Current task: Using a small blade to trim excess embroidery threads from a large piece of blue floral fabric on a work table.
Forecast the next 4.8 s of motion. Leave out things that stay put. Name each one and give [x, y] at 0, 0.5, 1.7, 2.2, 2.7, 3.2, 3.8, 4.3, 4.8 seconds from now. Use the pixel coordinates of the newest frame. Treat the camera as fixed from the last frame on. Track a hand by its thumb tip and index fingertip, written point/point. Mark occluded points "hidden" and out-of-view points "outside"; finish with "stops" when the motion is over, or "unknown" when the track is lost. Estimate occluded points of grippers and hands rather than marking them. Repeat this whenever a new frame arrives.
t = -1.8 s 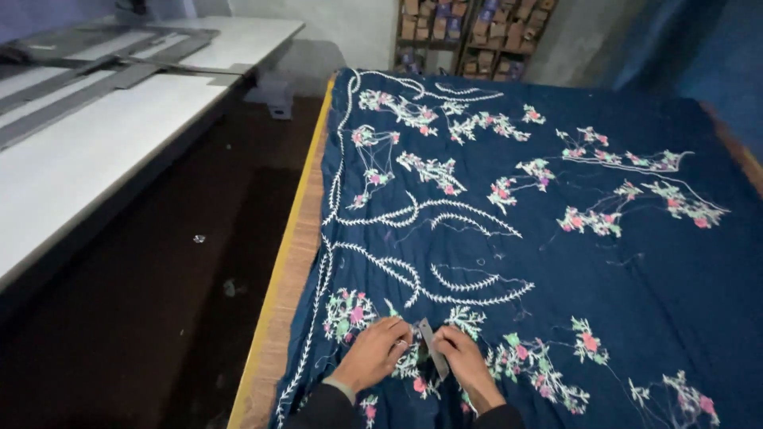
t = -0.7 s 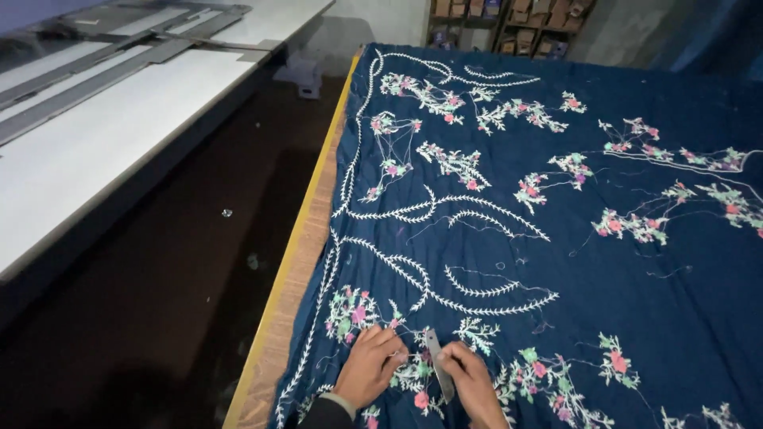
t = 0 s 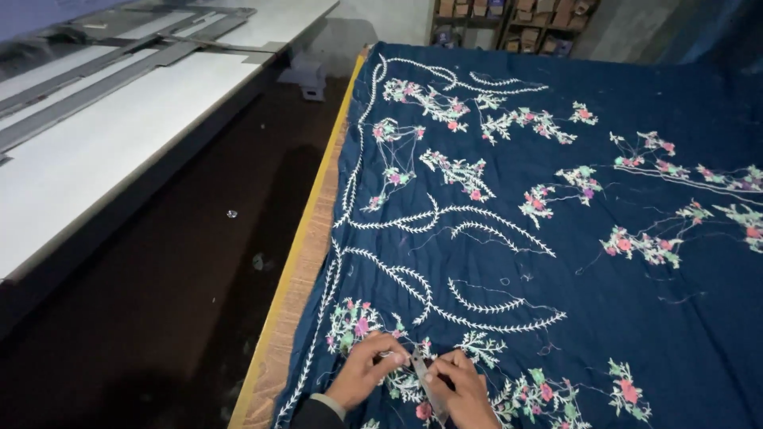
small flat metal blade: [428, 387] [425, 387] [386, 364] [387, 366] [396, 355] [391, 355] [383, 358] [385, 369] [387, 353]
left hand: [403, 351]/[408, 361] [407, 356]/[408, 365] [378, 340]/[379, 346] [352, 323]/[357, 324] [308, 336]/[325, 331] [368, 340]/[368, 345] stops
right hand: [427, 367]/[430, 382] [426, 372]/[426, 380] [391, 354]/[395, 368] [390, 353]/[395, 367] [400, 342]/[409, 360] [392, 340]/[404, 357] [385, 344]/[391, 359] [382, 349]/[390, 360] [388, 344]/[384, 351]

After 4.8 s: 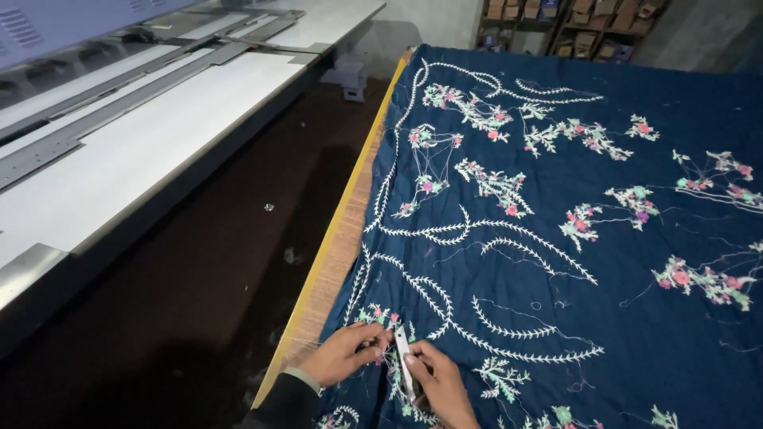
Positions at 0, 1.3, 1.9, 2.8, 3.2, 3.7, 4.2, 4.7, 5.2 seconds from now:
small flat metal blade: [404, 363] [409, 353] [378, 341] [368, 348] [369, 354] [363, 358] [422, 337] [406, 365] [416, 369]
left hand: [382, 347]/[382, 354] [357, 318]/[356, 325] [349, 316]/[350, 324] [346, 317]/[350, 324] [351, 322]/[355, 328] [346, 311]/[350, 310] [274, 333]/[279, 308] [368, 380]/[375, 370] [377, 371]/[376, 369]
right hand: [406, 355]/[401, 360] [414, 356]/[410, 338] [378, 336]/[375, 328] [374, 349]/[365, 339] [372, 350]/[361, 339] [372, 364]/[359, 347] [427, 339]/[429, 346] [411, 366]/[417, 373] [417, 359]/[419, 369]

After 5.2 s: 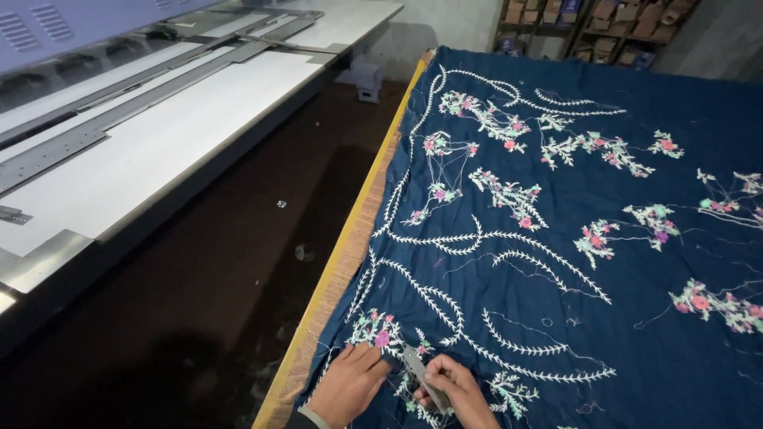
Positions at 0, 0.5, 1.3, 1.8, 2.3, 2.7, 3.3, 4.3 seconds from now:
small flat metal blade: [423, 378] [419, 389] [414, 405] [378, 340] [364, 377] [373, 340] [378, 336] [569, 269]
blue floral embroidered fabric: [589, 263] [589, 263] [589, 263] [585, 256] [586, 258] [585, 255] [585, 243] [571, 234]
left hand: [384, 377]/[383, 375] [388, 376]/[383, 384] [379, 358]/[379, 377] [342, 321]/[352, 325] [347, 318]/[358, 323] [353, 320]/[363, 327] [340, 301]/[342, 300] [394, 352]/[402, 347]
right hand: [425, 368]/[427, 378] [420, 379]/[426, 384] [414, 404]/[421, 405] [381, 332]/[390, 344] [368, 370]/[367, 369] [380, 336]/[382, 345] [380, 331]/[390, 334] [575, 266]/[571, 279]

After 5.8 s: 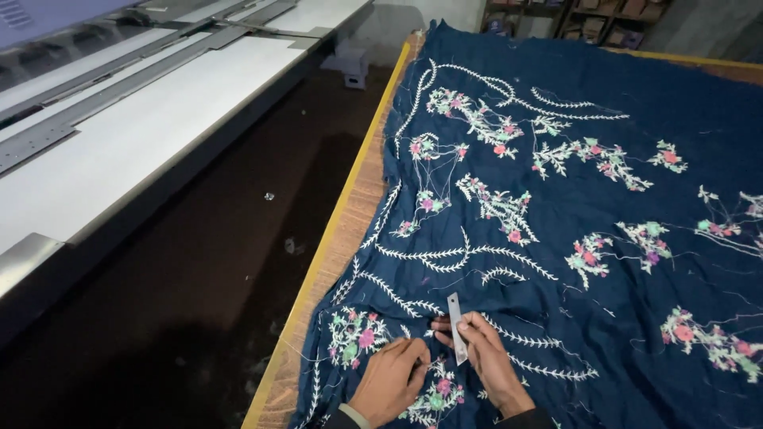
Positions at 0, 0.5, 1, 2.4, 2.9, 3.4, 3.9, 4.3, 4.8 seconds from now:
small flat metal blade: [457, 328] [443, 380] [431, 377] [400, 359] [399, 384] [441, 352] [443, 377] [444, 384] [448, 403]
left hand: [418, 365]/[422, 365] [414, 355]/[419, 356] [415, 359]/[416, 362] [385, 334]/[390, 342] [382, 337]/[383, 345] [241, 328]/[242, 292] [399, 396]/[409, 395] [397, 412]/[401, 412] [400, 391]/[402, 399]
right hand: [459, 320]/[452, 331] [448, 375]/[455, 387] [435, 367]/[437, 379] [404, 356]/[410, 366] [395, 373]/[411, 380] [444, 345]/[436, 356] [446, 370]/[440, 381] [446, 375]/[443, 390] [454, 394]/[456, 408]

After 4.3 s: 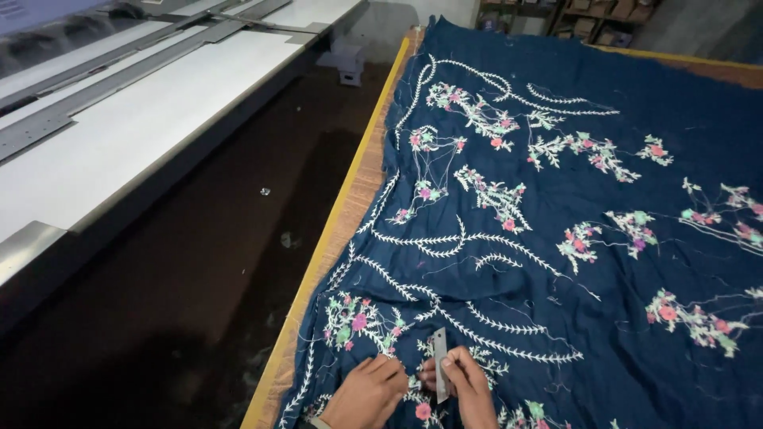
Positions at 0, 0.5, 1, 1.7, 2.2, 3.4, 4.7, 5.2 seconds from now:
small flat metal blade: [441, 365] [445, 382] [426, 411] [419, 369] [400, 367] [424, 369] [395, 365] [411, 320]
blue floral embroidered fabric: [564, 238] [565, 247] [565, 245] [561, 227] [553, 222] stops
left hand: [396, 391]/[400, 391] [399, 371]/[401, 379] [400, 367]/[405, 370] [372, 329]/[374, 335] [354, 306]/[357, 312] [393, 355]/[387, 363] [375, 314]/[378, 321] [357, 320]/[354, 334]
right hand: [443, 356]/[441, 370] [450, 374]/[452, 387] [433, 407]/[435, 421] [422, 366]/[424, 377] [403, 362]/[410, 370] [427, 361]/[422, 365] [395, 353]/[400, 362] [414, 312]/[419, 328]

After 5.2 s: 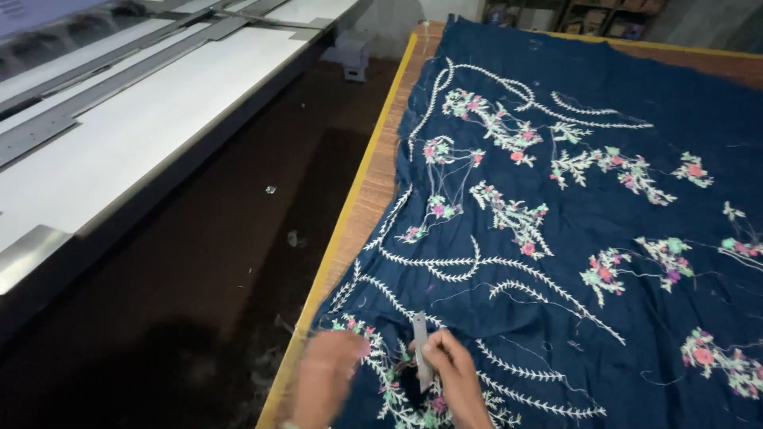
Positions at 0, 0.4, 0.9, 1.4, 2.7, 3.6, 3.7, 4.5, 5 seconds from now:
small flat metal blade: [422, 352] [427, 345] [433, 344] [431, 346] [412, 369] [410, 364] [410, 366] [392, 381] [383, 386]
left hand: [364, 347]/[361, 360] [391, 356]/[390, 360] [380, 342]/[388, 347] [384, 356]/[397, 343] [378, 369]/[383, 362] [379, 350]/[375, 363] [380, 348]/[370, 365] [364, 357]/[388, 347] [365, 343]/[366, 360]
right hand: [425, 343]/[431, 361] [432, 337]/[440, 351] [435, 332]/[441, 347] [433, 335]/[440, 348] [414, 360]/[418, 371] [416, 355]/[418, 367] [415, 363]/[413, 377] [399, 375]/[402, 386] [386, 374]/[392, 388]

